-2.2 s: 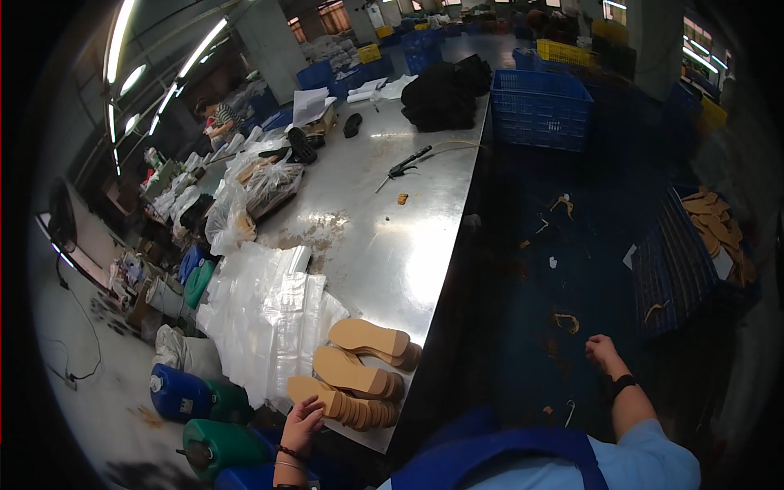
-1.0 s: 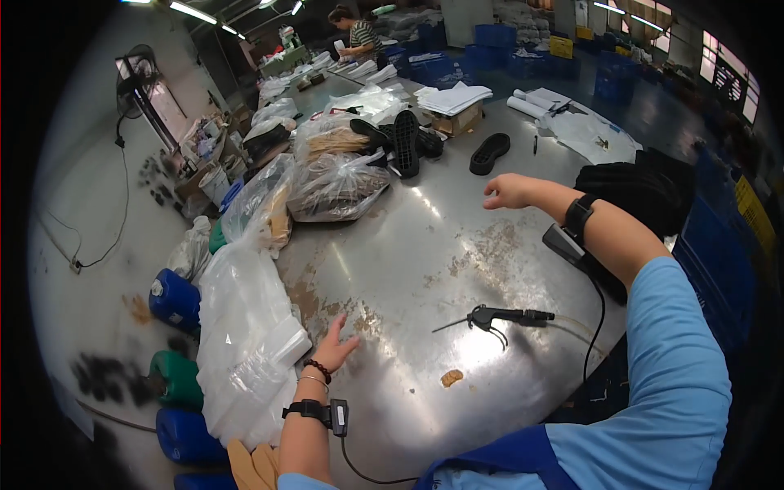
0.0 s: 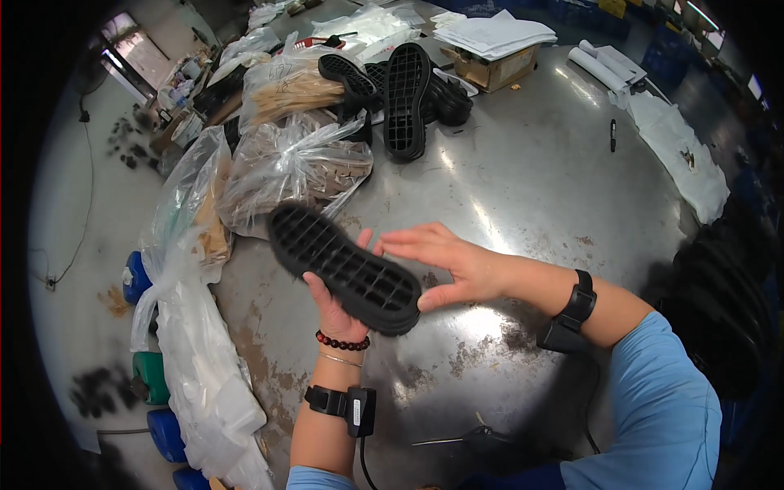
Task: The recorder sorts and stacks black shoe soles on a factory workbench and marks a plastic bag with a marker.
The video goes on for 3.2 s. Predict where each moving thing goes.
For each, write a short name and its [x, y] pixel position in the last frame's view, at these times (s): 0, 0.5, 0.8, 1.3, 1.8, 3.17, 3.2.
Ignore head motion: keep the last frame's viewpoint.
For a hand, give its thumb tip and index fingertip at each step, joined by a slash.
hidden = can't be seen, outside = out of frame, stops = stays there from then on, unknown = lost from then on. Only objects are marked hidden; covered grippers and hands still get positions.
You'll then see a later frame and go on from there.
black shoe sole: [344, 268] [326, 280] [331, 244] hidden hidden hidden hidden
black shoe sole: [407, 100] [407, 111] [350, 293] [364, 286] hidden hidden hidden
stack of black shoe soles: hidden hidden [385, 106] [395, 90] [348, 287] [306, 307] [305, 309]
stack of black shoe soles: [447, 98] [447, 98] [447, 98] [447, 98] [447, 98] [343, 255] [337, 277]
left hand: [305, 272]/[341, 237] [308, 307]/[342, 263] [310, 308]/[349, 262] [318, 300]/[362, 267] [306, 309]/[353, 266] [326, 323]/[352, 281] [322, 328]/[351, 284]
right hand: [420, 286]/[397, 223] [401, 145]/[425, 102] [415, 314]/[372, 254] [426, 122]/[416, 93] [414, 251]/[387, 199] [436, 343]/[394, 269] [438, 359]/[380, 289]

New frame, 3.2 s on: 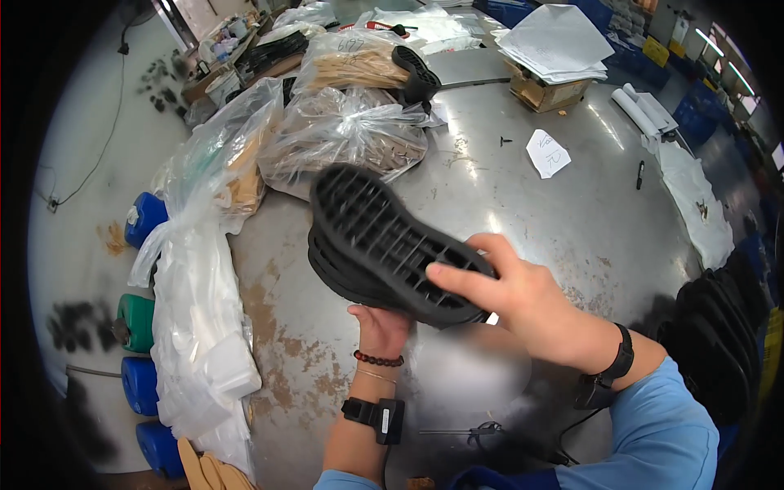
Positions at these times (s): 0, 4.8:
right hand: [477, 340]/[446, 261] [153, 489]/[155, 470]

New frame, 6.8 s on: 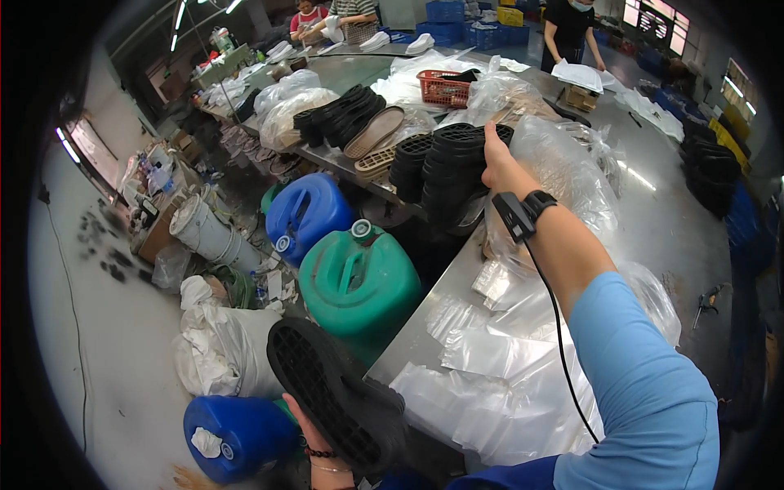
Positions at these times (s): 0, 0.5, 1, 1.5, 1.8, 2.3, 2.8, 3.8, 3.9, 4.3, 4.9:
stack of black shoe soles: [333, 394] [425, 250] [416, 93] [468, 114] [479, 114] [479, 114] hidden hidden hidden hidden hidden
left hand: [282, 395]/[314, 368] [379, 260]/[396, 228] [341, 111]/[360, 117] [424, 94]/[430, 112] [393, 91]/[388, 84] [586, 392]/[597, 389] [616, 455]/[624, 450] [701, 480]/[694, 484] [702, 478]/[694, 484] [708, 462]/[709, 455] [754, 350]/[753, 344]
right hand: [488, 121]/[481, 144] [420, 286]/[435, 223] [494, 385]/[486, 338] [491, 390]/[486, 341] [487, 387]/[483, 336] [508, 397]/[502, 351] unknown

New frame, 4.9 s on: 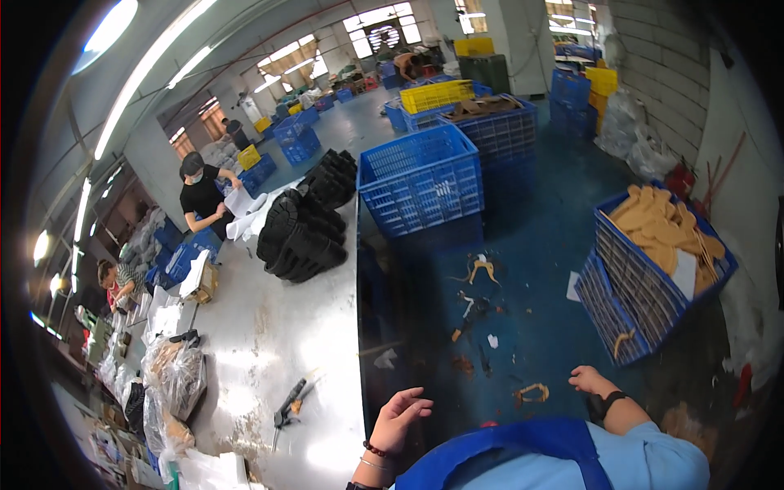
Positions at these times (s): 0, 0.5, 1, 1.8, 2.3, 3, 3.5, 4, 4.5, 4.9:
black marker pen: [248, 252] [248, 252] [248, 252] [248, 252] [250, 257] [275, 174] [286, 139] [283, 141] [281, 188] [292, 193]
black marker cap: hidden hidden hidden hidden hidden [274, 179] [289, 156] [286, 152] [297, 208] [307, 210]
left hand: [420, 404]/[422, 391] [370, 277]/[369, 269] [277, 214]/[271, 211] [282, 193]/[274, 191] [301, 200]/[289, 207] [278, 186]/[267, 183] [294, 150]/[290, 160] [289, 149]/[292, 155] [299, 205]/[298, 208] [309, 208]/[308, 208]
right hand: [569, 381]/[572, 374] [561, 296]/[561, 296] [399, 146]/[392, 144] [280, 182]/[272, 188] [251, 262]/[244, 265] [278, 168]/[277, 175] [282, 126]/[282, 141] [280, 138]/[279, 142] [281, 191]/[282, 193] [294, 197]/[293, 199]

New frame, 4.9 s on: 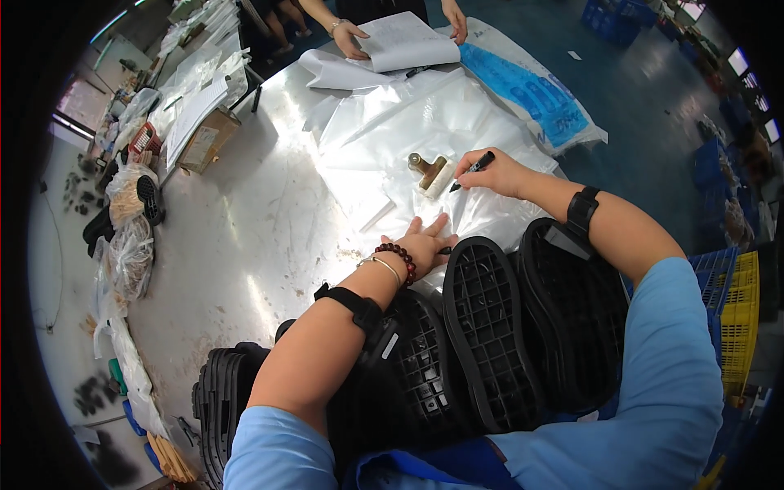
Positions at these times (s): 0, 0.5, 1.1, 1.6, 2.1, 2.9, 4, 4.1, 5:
black marker pen: [473, 170] [472, 179] [477, 178] [482, 174] [486, 185] [489, 186] [495, 194] [495, 196] [464, 172]
black marker cap: [445, 250] [438, 250] [436, 249] [435, 247] [430, 241] [429, 239] [423, 231] [424, 230] hidden
clear plastic bag: [453, 206] [453, 206] [453, 206] [453, 206] [453, 206] [453, 206] [453, 206] [453, 206] [416, 151]
right hand: [462, 186]/[460, 182] [462, 194]/[460, 189] [469, 192]/[466, 188] [473, 181]/[473, 177] [474, 198]/[472, 194] [481, 197]/[480, 194] [490, 213]/[488, 210] [490, 214]/[489, 212] [454, 187]/[452, 182]

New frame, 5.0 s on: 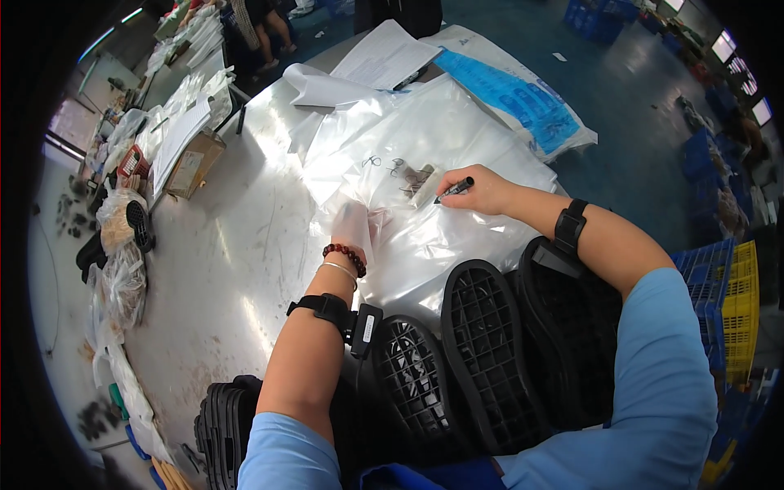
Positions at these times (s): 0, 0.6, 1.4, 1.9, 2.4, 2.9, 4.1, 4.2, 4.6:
black marker pen: [454, 190] [461, 182] [477, 188] [479, 202] [483, 193] [502, 151] [406, 191] [369, 187] [345, 226]
clear plastic bag: [404, 171] [405, 171] [407, 168] [410, 167] [412, 169] [423, 187] [437, 233] [443, 213] [441, 204]
left hand: [366, 220]/[361, 221] [372, 214]/[366, 220] [378, 213]/[371, 221] [381, 213]/[374, 220] [384, 214]/[375, 220] [387, 220]/[389, 222] [374, 223]/[364, 223] [355, 223]/[347, 229] [344, 259]/[330, 244]
right hand: [445, 206]/[443, 200] [453, 198]/[454, 195] [465, 200]/[466, 198] [472, 216]/[472, 213] [475, 209]/[474, 206] [483, 169]/[481, 164] [415, 239]/[404, 195] [454, 220]/[439, 171] [482, 210]/[480, 197]

